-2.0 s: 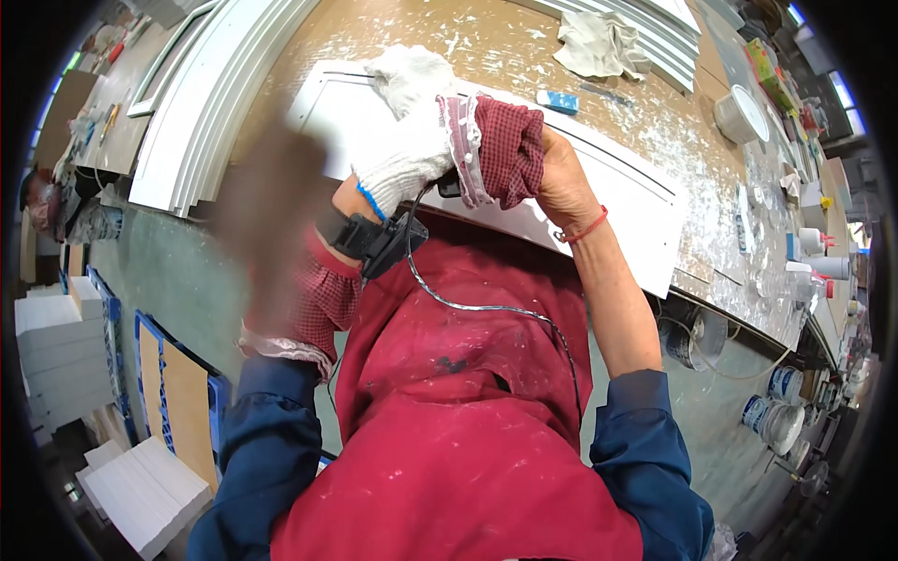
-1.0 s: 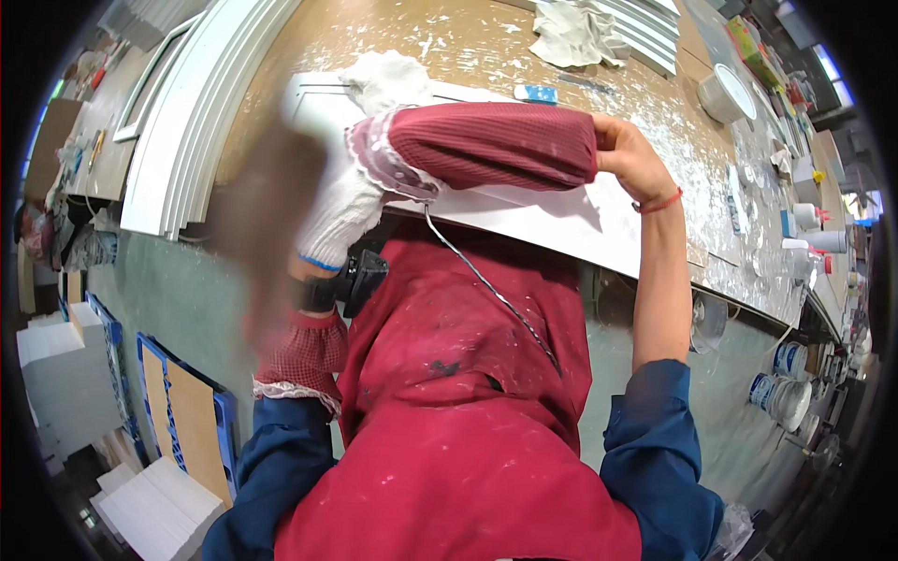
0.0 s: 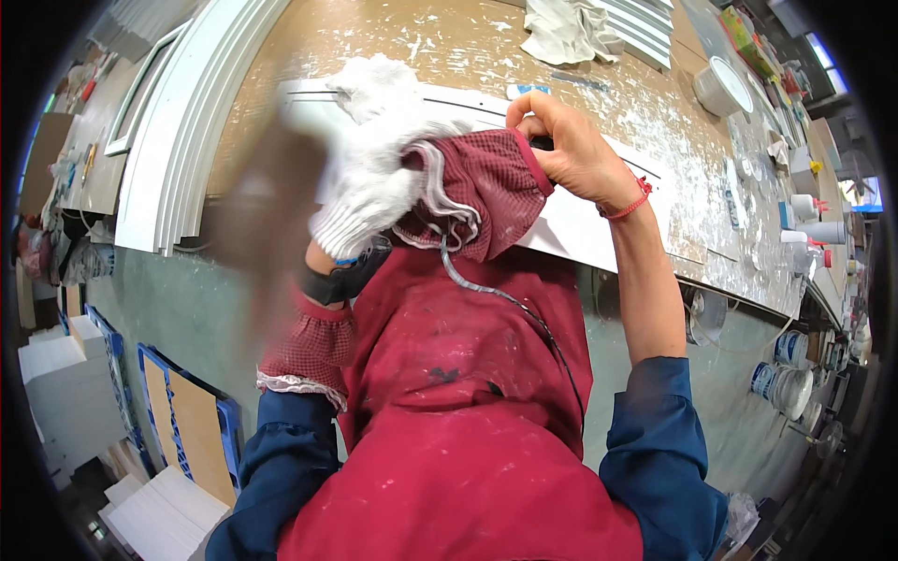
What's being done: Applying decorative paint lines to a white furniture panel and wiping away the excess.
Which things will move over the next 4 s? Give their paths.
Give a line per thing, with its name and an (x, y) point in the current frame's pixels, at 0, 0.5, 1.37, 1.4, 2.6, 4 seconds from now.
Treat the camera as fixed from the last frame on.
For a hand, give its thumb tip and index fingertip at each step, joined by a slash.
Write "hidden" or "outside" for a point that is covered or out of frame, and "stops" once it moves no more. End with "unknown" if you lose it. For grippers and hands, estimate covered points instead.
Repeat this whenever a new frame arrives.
red checkered sleeve cover: (477, 189) (454, 186) (505, 166) (513, 167) (577, 158) (611, 134)
black wrist camera with strap: (540, 137) (532, 97) (464, 79) stops
left hand: (417, 165)/(454, 132) (405, 193)/(410, 143) (506, 142)/(493, 133) (511, 137)/(497, 133) (617, 245)/(621, 233) (594, 265)/(575, 273)
right hand: (499, 149)/(510, 133) (540, 72)/(524, 71) (529, 165)/(525, 161) (526, 170)/(522, 161) (560, 83)/(552, 76) (608, 54)/(614, 48)

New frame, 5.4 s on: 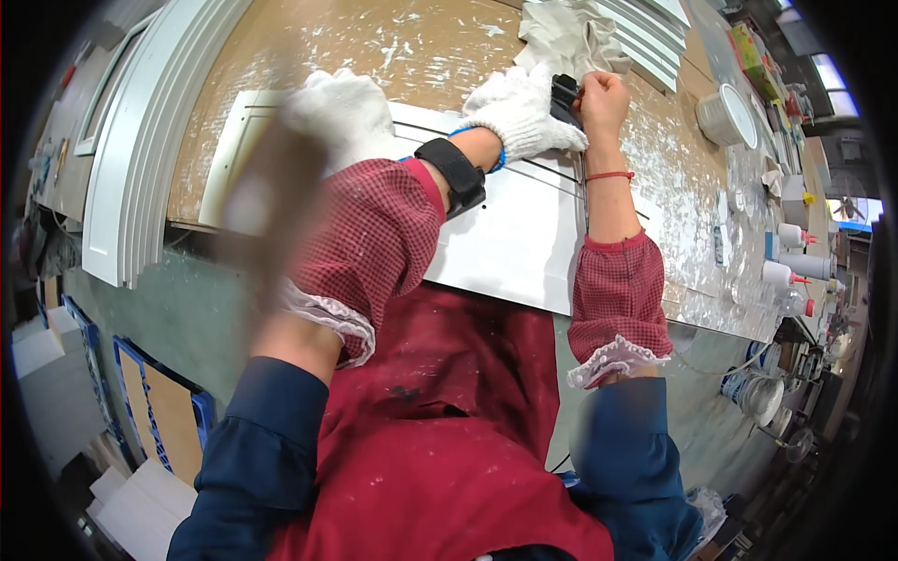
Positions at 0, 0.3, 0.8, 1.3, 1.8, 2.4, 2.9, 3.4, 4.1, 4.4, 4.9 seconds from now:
red checkered sleeve cover: (619, 309) (628, 314) (681, 316) (712, 308) (713, 373) (687, 385) (641, 389) (629, 400) (616, 394) (656, 386) (662, 384)
black wrist camera with strap: (565, 100) (568, 97) (545, 99) (516, 92) (521, 82) (536, 204) (606, 165) (596, 187) (572, 173) (604, 192) (571, 190)
left hand: (570, 139)/(539, 77) (571, 136)/(546, 83) (546, 133)/(527, 55) (534, 126)/(505, 65) (512, 105)/(480, 42) (534, 143)/(547, 153) (566, 217)/(553, 137) (557, 236)/(540, 174) (553, 240)/(544, 232) (565, 252)/(554, 239) (503, 165)/(498, 156)
right hand: (579, 72)/(576, 75) (572, 86)/(570, 86) (581, 86)/(564, 85) (761, 78)/(758, 69) (640, 122)/(638, 106) (531, 216)/(530, 199) (544, 186)/(540, 157) (556, 215)/(543, 189) (518, 205)/(509, 153) (524, 205)/(519, 145) (535, 193)/(523, 149)

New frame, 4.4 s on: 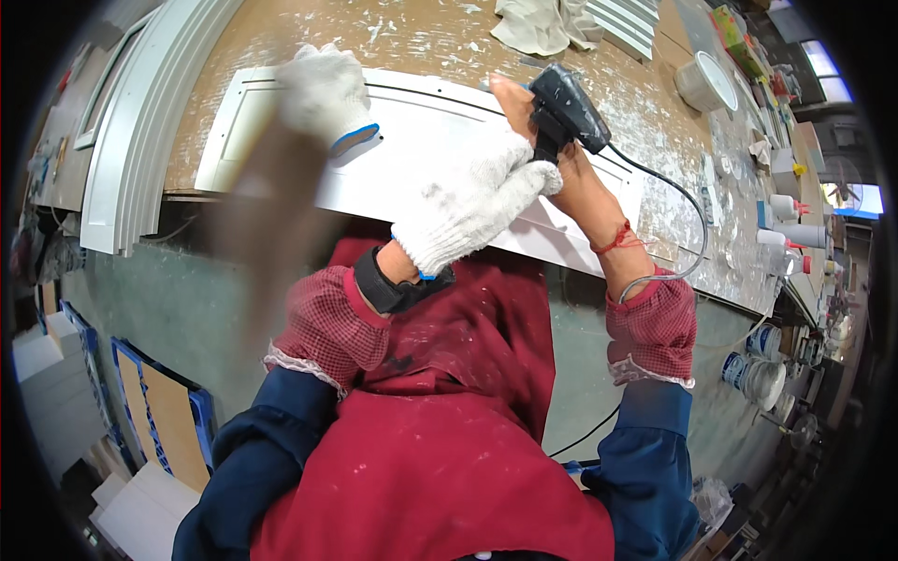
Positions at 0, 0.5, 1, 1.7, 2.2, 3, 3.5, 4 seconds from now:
red checkered sleeve cover: (652, 330) (659, 334) (666, 325) (613, 322) (614, 322) (623, 300) (625, 304) (620, 307)
black wrist camera with strap: (565, 112) (538, 126) (537, 146) (588, 197) (556, 207) (567, 200) (582, 235) (583, 220)
left hand: (542, 188)/(532, 182) (476, 110)/(474, 108) (552, 164)/(526, 127) (586, 233)/(590, 162) (537, 182)/(523, 159) (567, 224)/(554, 221) (559, 256)/(560, 229) (546, 225)/(557, 184)
right hand: (503, 156)/(491, 94) (514, 148)/(498, 104) (489, 170)/(475, 138) (556, 63)/(564, 50) (534, 36)/(521, 33) (523, 58)/(523, 53) (506, 79)/(506, 76) (574, 27)/(570, 25)

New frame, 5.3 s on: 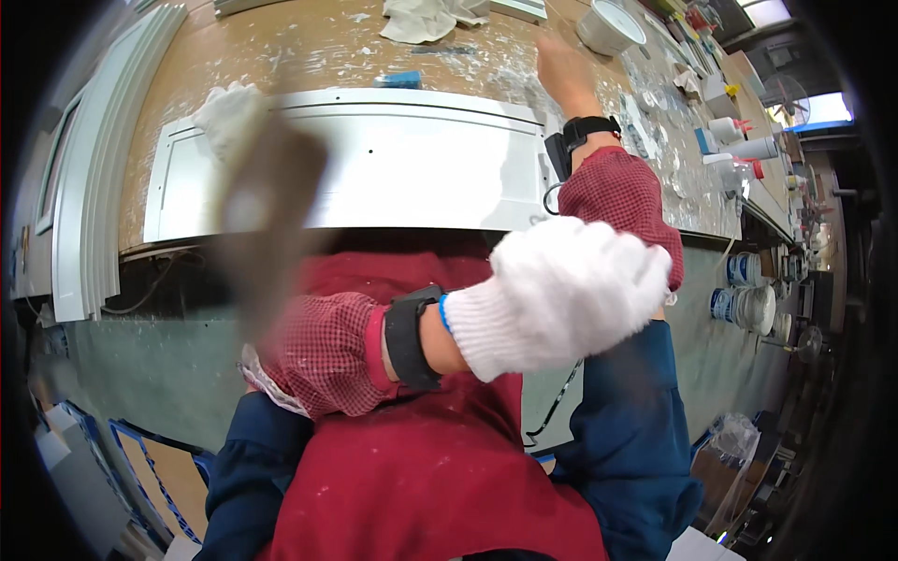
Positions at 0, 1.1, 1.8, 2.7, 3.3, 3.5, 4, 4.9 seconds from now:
red checkered sleeve cover: (620, 196) (619, 258) (632, 271) (591, 259) (570, 254) (563, 246) (566, 254) (566, 271)
black wrist camera with strap: (572, 144) (590, 116) (604, 118) (507, 211) (490, 164) (451, 181) (465, 169) (477, 176)
left hand: (629, 287)/(632, 267) (544, 362)/(555, 330) (515, 432)/(532, 423) (393, 239)/(397, 190) (493, 223)/(489, 180) (513, 233)/(509, 199) (503, 219)/(492, 202) (525, 229)/(530, 209)
right hand: (538, 49)/(535, 47) (619, 60)/(622, 58) (620, 20)/(617, 19) (426, 83)/(420, 90) (349, 75)/(347, 82) (354, 65)/(352, 73) (377, 56)/(377, 61) (421, 30)/(417, 34)

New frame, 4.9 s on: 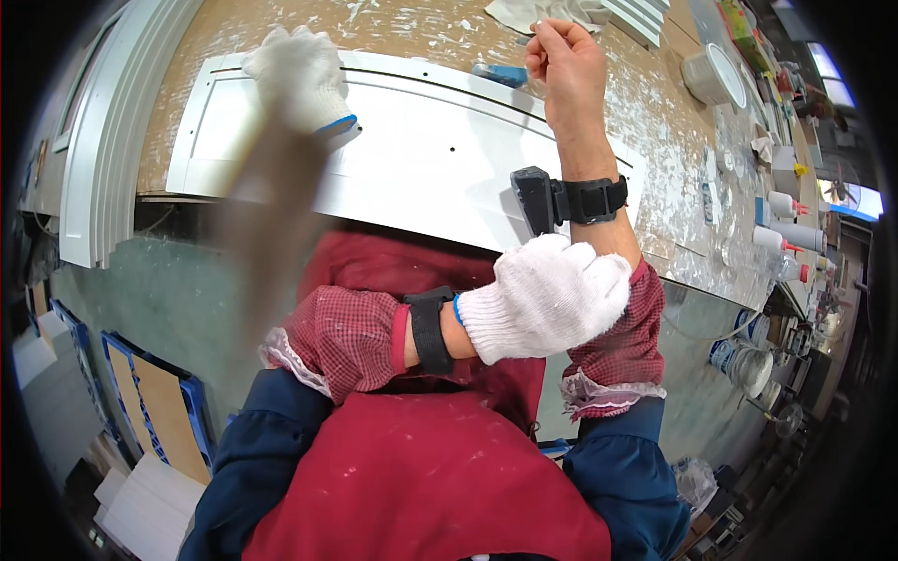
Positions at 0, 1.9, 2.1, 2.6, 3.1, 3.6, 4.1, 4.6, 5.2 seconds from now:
red checkered sleeve cover: (620, 344) (625, 357) (624, 368) (617, 351) (651, 361) (636, 292) (608, 265) (623, 296) (615, 339)
black wrist camera with strap: (554, 201) (612, 173) (606, 183) (605, 188) (628, 259) (545, 192) (508, 193) (530, 192) (566, 185)
white work glove with blue cuff: (302, 77) (302, 77) (302, 77) (302, 77) (302, 77) (302, 77) (311, 83) (329, 34) (593, 46)
left hand: (595, 288)/(608, 272) (561, 286)/(577, 268) (481, 294)/(506, 284) (529, 193)/(542, 170) (291, 125)/(309, 104) (363, 246)/(375, 215) (312, 156)/(287, 108) (333, 38)/(345, 16) (577, 91)/(591, 76)
right hand: (539, 24)/(532, 27) (630, 6)/(623, 6) (608, 9)/(602, 10) (519, 2)/(515, 10) (558, 121)/(559, 106) (383, 125)/(369, 77) (358, 150)/(340, 135) (376, 70)/(367, 56) outside

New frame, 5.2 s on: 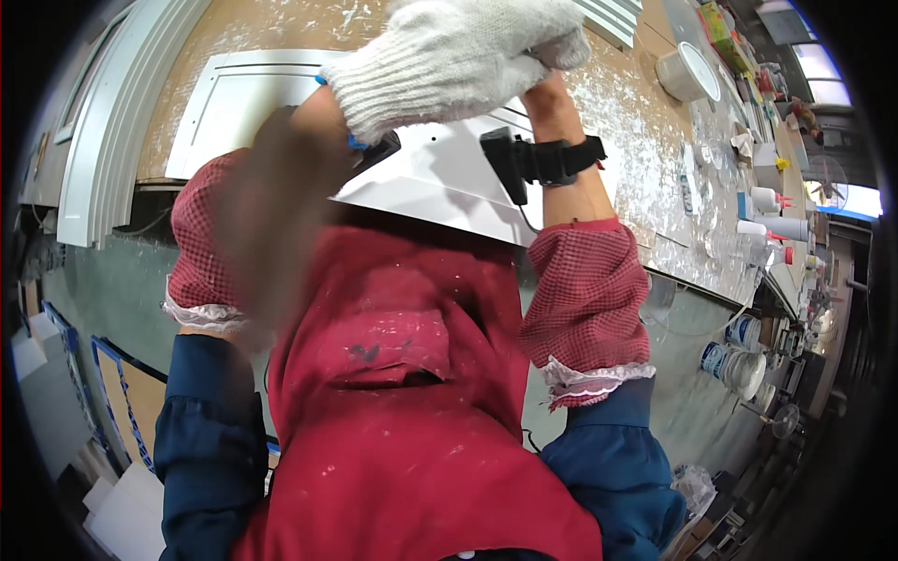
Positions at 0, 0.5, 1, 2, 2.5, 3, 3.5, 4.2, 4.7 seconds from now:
red checkered sleeve cover: (589, 309) (610, 316) (594, 345) (569, 353) (567, 345) (576, 339) (580, 320) (590, 310) (632, 286)
black wrist camera with strap: (530, 161) (576, 185) (543, 228) (510, 249) (512, 222) (519, 210) (537, 190) (534, 185) (573, 171)
white work glove with blue cuff: (550, 35) (489, 27) (526, 90) (498, 92) (528, 64) (543, 66) (563, 66) (542, 65) (533, 89)
left hand: (529, 68)/(542, 54) (515, 131)/(532, 104) (447, 37)/(457, 16) (399, 37)/(415, 27) (486, 183)/(498, 137) (492, 146)/(492, 100) (500, 152)/(504, 126) (529, 172)/(539, 179) (516, 238)/(523, 242)
right hand: outside outside (558, 17)/(452, 15) outside outside (586, 22)/outside outside outside (479, 84)/(478, 62)

